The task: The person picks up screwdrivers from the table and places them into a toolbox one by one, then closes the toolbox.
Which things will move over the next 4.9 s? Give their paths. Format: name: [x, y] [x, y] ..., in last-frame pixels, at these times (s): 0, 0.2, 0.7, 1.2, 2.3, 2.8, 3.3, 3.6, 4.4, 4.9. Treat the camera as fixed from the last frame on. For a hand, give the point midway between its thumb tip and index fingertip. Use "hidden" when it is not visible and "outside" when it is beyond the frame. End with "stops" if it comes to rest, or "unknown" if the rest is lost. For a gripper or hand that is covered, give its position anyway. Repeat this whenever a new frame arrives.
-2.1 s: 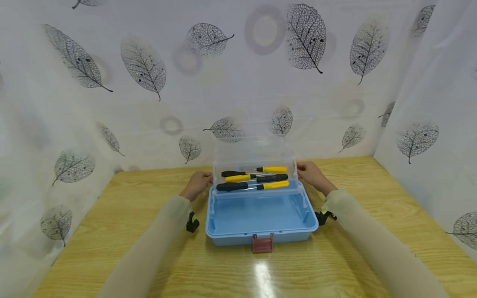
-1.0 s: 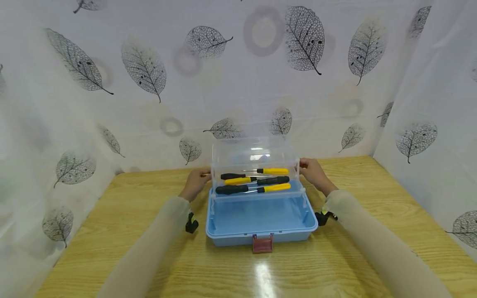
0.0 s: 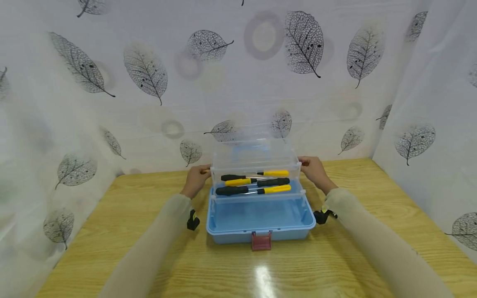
left hand: [213, 168] [212, 167] [212, 164] [211, 161] [207, 167] [205, 174] [205, 179] [206, 181] [207, 191] [208, 196]
right hand: [294, 162] [296, 160] [296, 158] [297, 156] [301, 163] [304, 171] [301, 173] [301, 177] [300, 184] [300, 192]

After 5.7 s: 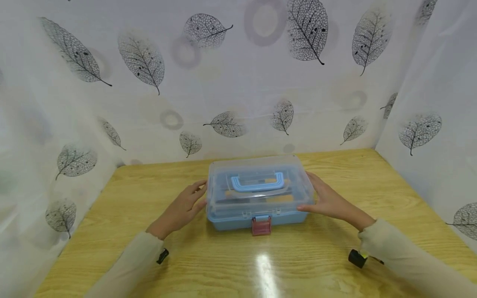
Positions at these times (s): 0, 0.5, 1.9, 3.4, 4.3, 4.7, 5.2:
left hand: [207, 193] [208, 193] [227, 197] [234, 196] stops
right hand: [299, 188] [299, 189] [303, 187] [259, 246] [257, 220] [259, 215] [259, 219]

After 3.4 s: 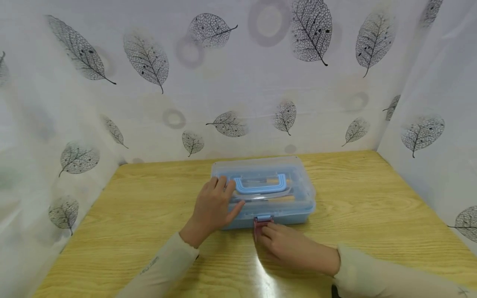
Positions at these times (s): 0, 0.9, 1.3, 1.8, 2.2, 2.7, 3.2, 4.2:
right hand: [261, 245] [260, 219] [262, 214] [262, 218] [261, 220] stops

